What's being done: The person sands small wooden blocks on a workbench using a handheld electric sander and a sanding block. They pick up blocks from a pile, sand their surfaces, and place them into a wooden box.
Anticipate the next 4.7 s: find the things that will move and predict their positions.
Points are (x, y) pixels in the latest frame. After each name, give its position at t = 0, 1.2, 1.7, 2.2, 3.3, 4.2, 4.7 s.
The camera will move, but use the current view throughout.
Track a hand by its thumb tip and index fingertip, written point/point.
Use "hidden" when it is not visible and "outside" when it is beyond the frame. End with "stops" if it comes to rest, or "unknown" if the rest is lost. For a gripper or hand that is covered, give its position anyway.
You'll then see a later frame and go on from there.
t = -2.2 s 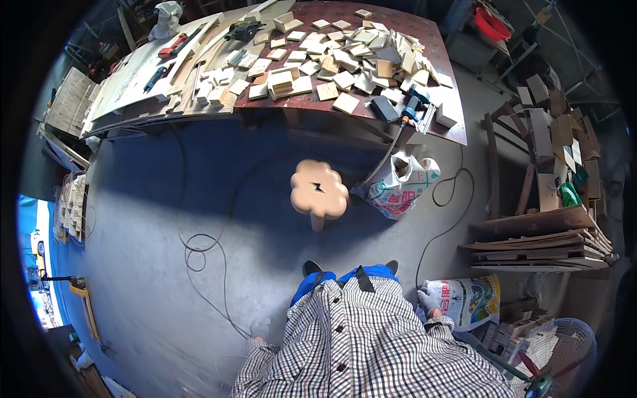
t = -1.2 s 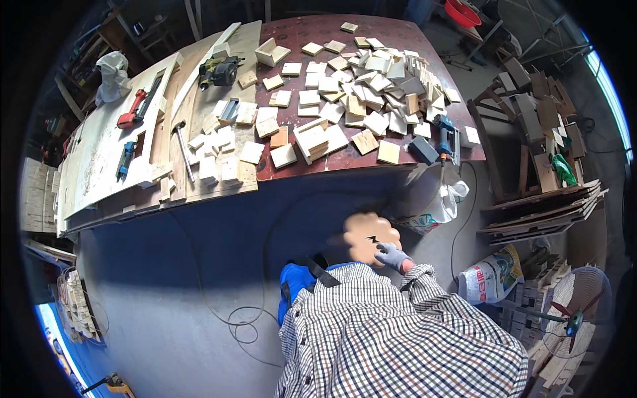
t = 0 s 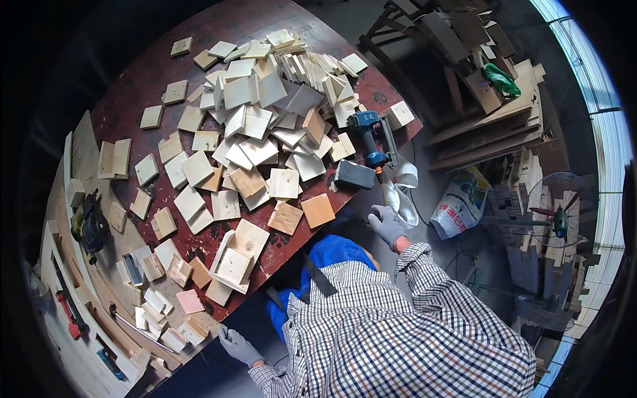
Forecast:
open wooden corner box: (240, 256) (240, 256) (240, 256) (240, 256) (240, 256) (228, 246) (243, 243)
pale plywood square: hidden (347, 114) (345, 88) (360, 105) (313, 244) (221, 258) (234, 252)
pale smooth plywood square: hidden hidden hidden hidden hidden (303, 92) (284, 115)
left hand: (231, 332)/(219, 327) (221, 311)/(204, 312) (243, 312)/(228, 322) (267, 326)/(250, 336) (312, 256)/(294, 246) (234, 269)/(211, 275) (247, 264)/(224, 271)
right hand: (371, 216)/(374, 207) (344, 127)/(348, 110) (344, 121)/(335, 97) (363, 122)/(367, 86) (321, 237)/(304, 226) (306, 95)/(311, 72) (295, 105)/(297, 96)

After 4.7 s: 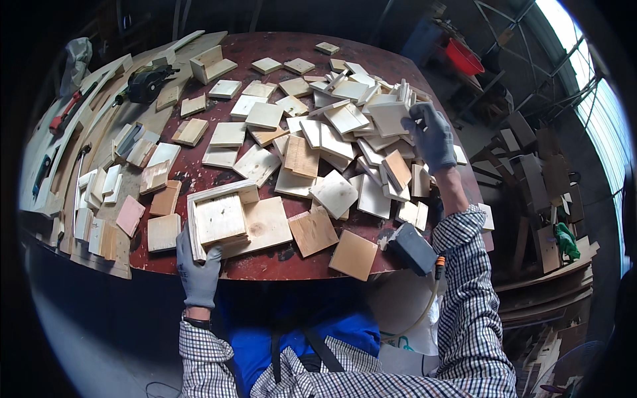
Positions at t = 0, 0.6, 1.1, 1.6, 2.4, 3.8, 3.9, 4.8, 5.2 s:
pale smooth plywood square: (390, 118) (226, 214) (222, 215) stops
cream plywood square: hidden hidden hidden hidden (415, 125) (379, 152) (378, 156) (401, 178) (401, 178)
left hand: (219, 245)/(191, 225) (233, 240)/(201, 217) (232, 237)/(200, 220) (210, 244)/(187, 229) (205, 246)/(180, 235) (224, 242)/(194, 228) (223, 244)/(193, 229) (209, 258)/(200, 227) (199, 248)/(201, 227)
right hand: (404, 121)/(411, 112) (243, 207)/(258, 205) (240, 204)/(250, 206) (248, 225)/(252, 200) (400, 141)/(417, 114) (375, 176)/(383, 140) (381, 178)/(388, 143) (425, 186)/(438, 171) (455, 164)/(453, 164)

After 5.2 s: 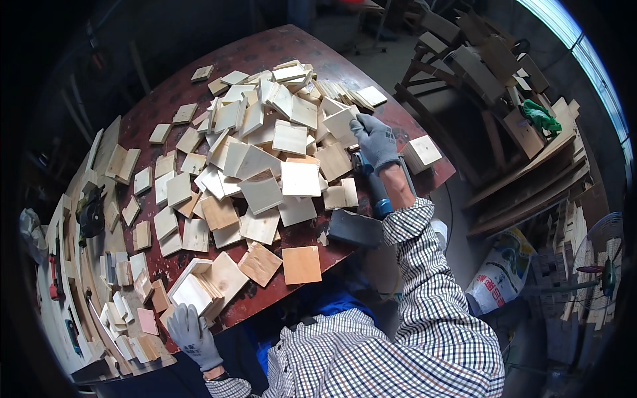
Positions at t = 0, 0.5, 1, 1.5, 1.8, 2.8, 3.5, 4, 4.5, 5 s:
pale smooth plywood square: (190, 296) (155, 321) (185, 326) (205, 332) (209, 326) (192, 294) stops
grayish plywood square: (342, 126) (347, 152) (334, 129) (306, 168) (293, 188) (325, 150) (351, 125) (342, 118) (325, 124) (327, 130)
left hand: (198, 320)/(189, 307) (156, 345)/(158, 335) (197, 348)/(191, 331) (207, 350)/(211, 326) (209, 344)/(214, 328) (203, 312)/(192, 301) (209, 304)/(186, 298) (214, 307)/(170, 297) (213, 303)/(186, 292) (207, 305)/(184, 294)
right hand: (352, 122)/(353, 120) (359, 143)/(359, 142) (329, 150)/(344, 127) (317, 172)/(309, 157) (299, 188)/(297, 192) (332, 158)/(329, 144) (356, 130)/(356, 123) (340, 134)/(359, 125) (311, 136)/(327, 119) (211, 301)/(199, 279)

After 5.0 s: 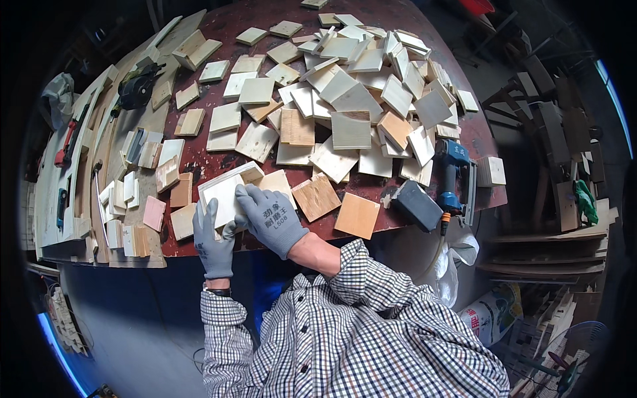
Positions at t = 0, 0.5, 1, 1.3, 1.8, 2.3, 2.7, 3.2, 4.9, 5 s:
blue pneumatic nail gun: (453, 176) (453, 176) (453, 176) (453, 176) (453, 165) (472, 176) (425, 247) (178, 229) (201, 218) (201, 218)
left hand: (235, 220)/(213, 199) (228, 224)/(213, 198) (230, 221)/(211, 177) (231, 221)/(211, 179) (232, 218)/(217, 180) (231, 219)/(207, 176) (240, 216)/(210, 171) (250, 212)/(216, 168) stops
right hand: (242, 217)/(241, 189) (241, 218)/(238, 191) (306, 202)/(313, 171) (441, 171)/(466, 166) (437, 177)/(460, 169) (459, 175)/(465, 175) (482, 224)/(479, 205) (263, 196)/(269, 190) (249, 218)/(256, 209) (249, 218)/(255, 209)

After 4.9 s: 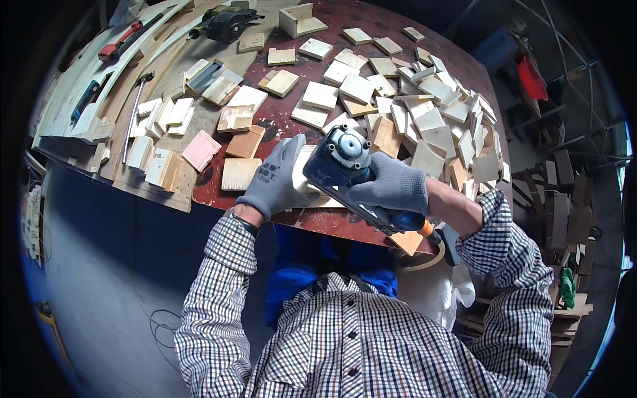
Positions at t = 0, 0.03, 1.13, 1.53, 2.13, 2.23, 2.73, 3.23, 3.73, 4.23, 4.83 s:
blue pneumatic nail gun: (348, 173) (349, 173) (507, 232) (495, 223) (490, 228) stops
dark gray sanding block: (449, 245) (449, 245) (449, 245) (449, 245) (449, 245) (445, 236) (464, 237) (430, 273) (417, 225) (423, 211) (410, 236)
stack of plywood squares: (306, 174) (306, 174) (306, 174) (306, 174) (316, 189) (316, 188) (356, 238) (383, 246) (354, 245) (369, 230) (358, 240)
left hand: (318, 194)/(301, 135) (318, 194)/(301, 135) (293, 190)/(303, 148) (329, 189)/(323, 165) (316, 209)/(306, 157) (315, 209)/(306, 154) (342, 265)/(329, 198) (369, 287)/(363, 209) (350, 272)/(332, 200) (348, 261)/(345, 206) (325, 241)/(329, 199)
right hand: (349, 196)/(345, 191) (349, 196)/(344, 191) (455, 242)/(451, 211) (478, 228)/(499, 221) (455, 231)/(475, 217) (436, 242)/(457, 222) (449, 246)/(476, 226) (402, 294)/(422, 258) (391, 258)/(411, 203) (414, 204)/(404, 182) (401, 242)/(385, 209)

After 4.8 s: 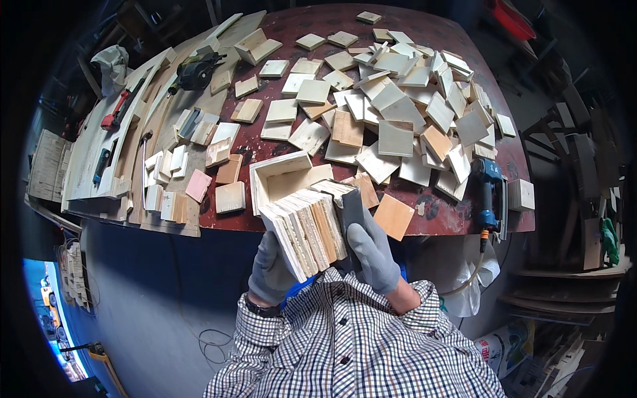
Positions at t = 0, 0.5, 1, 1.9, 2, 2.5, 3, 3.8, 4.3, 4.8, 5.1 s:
dark gray sanding block: (347, 221) (350, 201) (355, 210) (354, 178) (362, 188) (341, 221) (314, 185) (344, 242) (312, 238) (320, 174) (297, 219)
stack of plywood squares: (304, 233) (307, 220) (301, 212) (328, 231) (321, 229) (287, 222) (280, 223) (267, 213) (298, 194) (289, 204) (288, 183)
left hand: (265, 238)/(283, 202) (309, 252)/(284, 195) (322, 254)/(268, 189) (351, 253)/(278, 194) (346, 250)/(275, 191) (325, 254)/(258, 200) (242, 240)/(267, 198) (262, 220)/(270, 194) (279, 212)/(310, 188) (263, 202)/(302, 179) (277, 213)/(302, 186)
right hand: (348, 229)/(337, 199) (348, 226)/(362, 182) (351, 237)/(359, 191) (364, 213)/(358, 176) (367, 214)/(360, 181) (344, 240)/(343, 197) (329, 210)/(326, 154) (357, 271)/(347, 212) (316, 258)/(298, 227) (325, 201)/(324, 155) (317, 238)/(296, 208)

